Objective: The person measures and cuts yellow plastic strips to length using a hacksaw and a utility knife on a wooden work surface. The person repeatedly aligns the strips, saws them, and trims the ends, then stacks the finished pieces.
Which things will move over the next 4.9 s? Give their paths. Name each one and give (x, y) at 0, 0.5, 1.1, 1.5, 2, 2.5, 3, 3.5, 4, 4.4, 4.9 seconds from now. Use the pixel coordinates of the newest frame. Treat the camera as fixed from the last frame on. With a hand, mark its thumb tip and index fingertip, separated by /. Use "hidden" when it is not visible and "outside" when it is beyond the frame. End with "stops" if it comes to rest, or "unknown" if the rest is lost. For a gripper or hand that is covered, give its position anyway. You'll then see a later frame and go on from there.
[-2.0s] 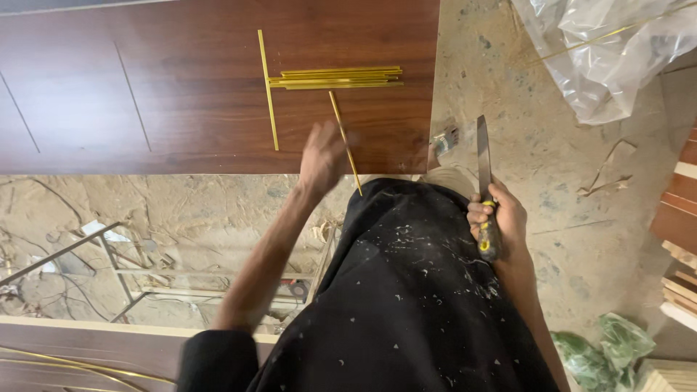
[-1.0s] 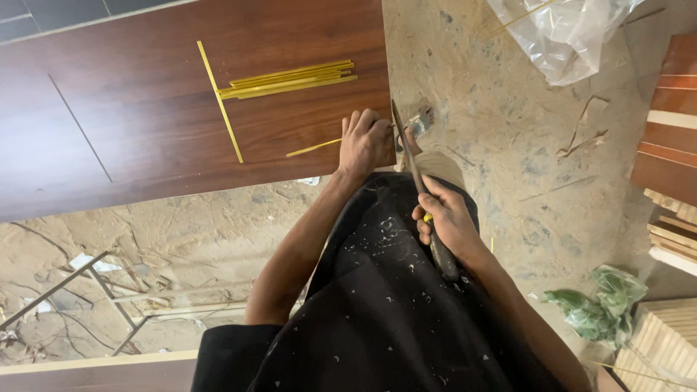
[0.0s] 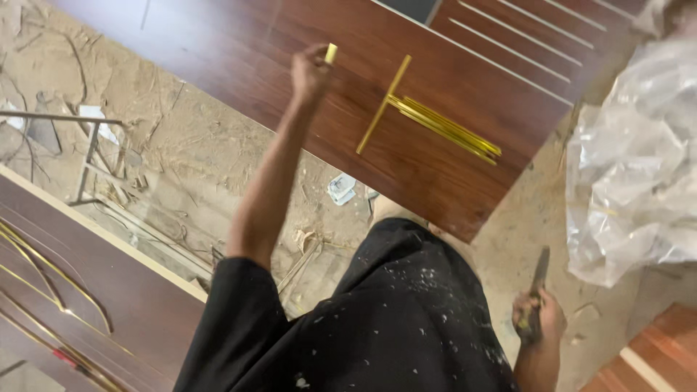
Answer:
metal file with black and yellow handle: (536, 294) (499, 309) (495, 302) (490, 295) (489, 290) (498, 299) (502, 306) (504, 296) (512, 295) (518, 326) (504, 298)
yellow plastic strip: (322, 63) (240, 28) (242, 38) (243, 44) (253, 36) (258, 34) (308, 44) (371, 104) (374, 98) outside outside
yellow plastic strip: (383, 105) (383, 105) (383, 105) (383, 105) (383, 105) (383, 105) (383, 105) (385, 102) (382, 91) (421, 12) (433, 23)
left hand: (326, 62)/(334, 41) outside unknown
right hand: (541, 278)/(530, 288) (509, 293)/(493, 297) (505, 290)/(488, 293) (499, 281)/(484, 286) (500, 280)/(484, 283) (507, 287)/(489, 290) (514, 295)/(495, 297) (513, 286)/(496, 289) (524, 284)/(506, 285) (529, 318)/(510, 318) (514, 297)/(515, 281)

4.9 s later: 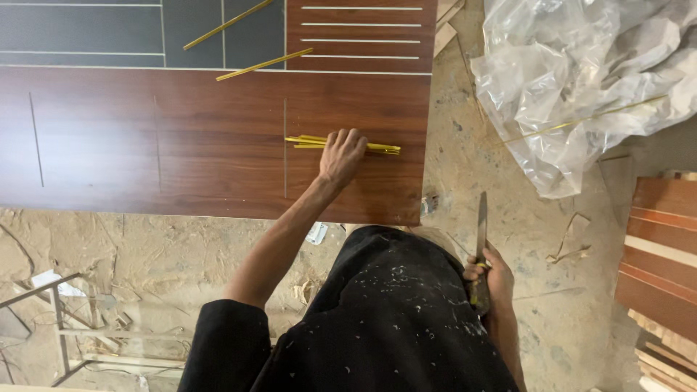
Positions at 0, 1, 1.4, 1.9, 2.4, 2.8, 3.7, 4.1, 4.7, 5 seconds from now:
metal file with black and yellow handle: (480, 254) (448, 248) (436, 258) (434, 267) (429, 242) (426, 237) (466, 242) (460, 241) (437, 258) (441, 268)
yellow plastic strip: hidden (368, 204) (373, 199) (373, 203) (374, 203) (373, 201) (346, 181) (345, 190) (371, 203) (375, 205)
left hand: (359, 150)/(364, 141) (385, 213)/(398, 195) (410, 212)/(417, 198) (410, 216)/(419, 204) (412, 213)/(419, 203) (411, 215)/(420, 202) (306, 177)/(295, 176) (375, 199)/(378, 190) (405, 210)/(412, 203) (412, 214)/(417, 206)
right hand: (487, 249)/(481, 234) (449, 248)/(445, 229) (438, 261)/(437, 240) (436, 269)/(433, 254) (429, 234)/(429, 221) (426, 228)/(421, 229) (472, 238)/(466, 223) (466, 241)/(460, 222) (438, 261)/(436, 240) (441, 272)/(437, 250)

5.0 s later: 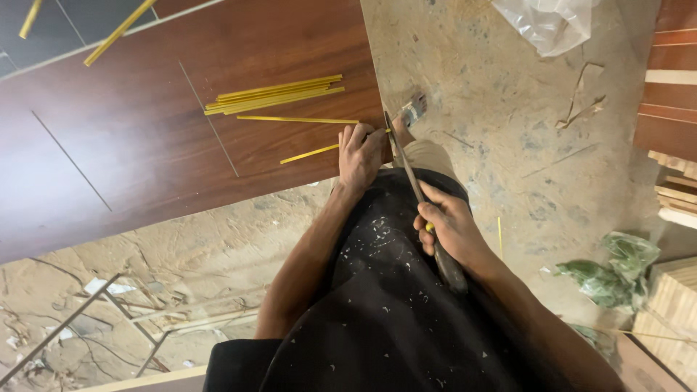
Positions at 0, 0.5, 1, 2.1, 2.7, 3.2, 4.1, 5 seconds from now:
metal file with black and yellow handle: (421, 200) (415, 171) (503, 118) (469, 141) (475, 147) (469, 133) (478, 135) (407, 181)
yellow plastic strip: (335, 146) (334, 146) (188, 187) (184, 122) (181, 123) (190, 118) (128, 38) (128, 38)
yellow plastic strip: (297, 120) (297, 120) (297, 120) (297, 120) (297, 120) (297, 120) (297, 120) (323, 132)
left hand: (380, 142)/(383, 132) (383, 149)/(387, 134) (221, 113)/(216, 104) (179, 55)/(174, 50) (229, 136)/(195, 81) (238, 139)/(214, 131) (226, 79)/(227, 68) (370, 126)/(370, 112)
right hand: (421, 207)/(414, 179) (403, 150)/(400, 157) (499, 103)/(494, 118) (472, 133)/(464, 119) (480, 140)/(473, 124) (475, 127)/(470, 122) (482, 124)/(475, 120) (408, 186)/(405, 161)

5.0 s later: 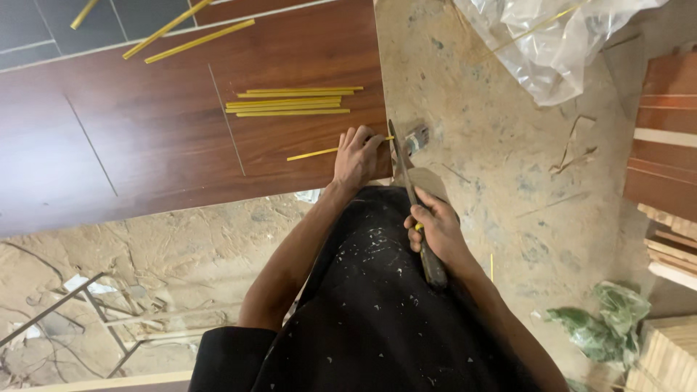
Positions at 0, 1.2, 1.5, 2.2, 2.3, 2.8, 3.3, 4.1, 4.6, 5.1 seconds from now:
metal file with black and yellow handle: (414, 204) (414, 198) (420, 202) (465, 178) (464, 178) (446, 183) (421, 210) (406, 169) (483, 168) (465, 178)
yellow plastic strip: (341, 148) (340, 152) (341, 151) (282, 157) (292, 159) (294, 154) (337, 154) (343, 152) (220, 160) (207, 123)
left hand: (383, 149)/(385, 136) (386, 161)/(392, 145) (388, 161)/(394, 144) (251, 131)/(228, 117) (249, 137)/(224, 130) (330, 163)/(335, 154) (383, 152)/(385, 143) (392, 158)/(394, 144) (215, 114)/(212, 103) (210, 67)/(212, 60)
right hand: (415, 208)/(414, 185) (410, 186)/(405, 174) (413, 186)/(405, 171) (467, 169)/(460, 160) (469, 169)/(462, 161) (450, 180)/(441, 163) (422, 214)/(418, 190) (400, 149)/(395, 146) (483, 157)/(477, 168) (468, 170)/(460, 160)

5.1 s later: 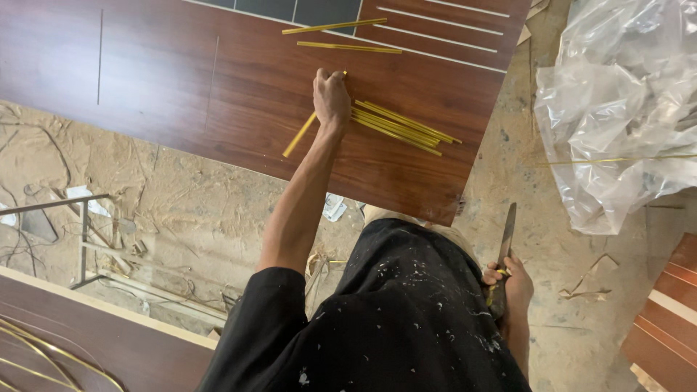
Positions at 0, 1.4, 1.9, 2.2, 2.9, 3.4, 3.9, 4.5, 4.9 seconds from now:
metal file with black and yellow handle: (502, 260) (506, 259) (501, 257) (508, 257) (494, 257) (486, 258) (462, 263) (468, 278) (460, 245)
yellow plastic strip: (315, 114) (336, 118) (339, 112) (333, 80) (367, 46) stops
yellow plastic strip: hidden hidden hidden hidden (417, 117) (414, 175) (409, 185) (415, 189) (415, 188)
left hand: (342, 74)/(345, 70) (330, 158)/(343, 95) (339, 129)/(330, 125) (322, 85)/(319, 84) (459, 139)/(461, 132) (452, 197)/(467, 187) (450, 201)/(454, 194) (453, 208)/(460, 201) (452, 208)/(461, 201)
right hand: (508, 255)/(503, 243) (514, 254)/(507, 242) (509, 247)/(504, 241) (516, 248)/(510, 239) (503, 252)/(500, 237) (490, 259)/(488, 239) (466, 266)/(466, 245) (471, 279)/(468, 256) (461, 241)/(454, 237)

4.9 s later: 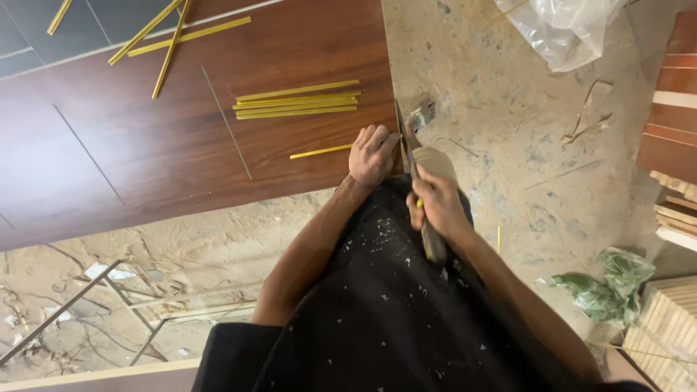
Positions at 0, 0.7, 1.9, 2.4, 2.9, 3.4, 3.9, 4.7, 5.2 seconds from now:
metal file with black and yellow handle: (416, 182) (414, 164) (465, 166) (432, 194) (433, 206) (417, 159) (418, 132) (489, 166) (479, 161)
yellow plastic strip: (346, 146) (347, 144) (321, 129) (345, 132) (347, 143) (345, 142) (335, 122) (222, 109) (226, 113)
left hand: (393, 146)/(398, 135) (394, 144)/(400, 133) (286, 142)/(273, 135) (394, 133)/(394, 123) (397, 141)/(399, 133) (397, 138)/(400, 130) (387, 115)/(390, 101) (208, 68)/(201, 68) (257, 73)/(247, 55)
right hand: (414, 180)/(408, 174) (412, 157)/(402, 141) (470, 162)/(463, 143) (435, 199)/(430, 172) (434, 213)/(429, 186) (409, 150)/(400, 141) (417, 116)/(408, 119) (492, 147)/(478, 163) (481, 145)/(471, 156)

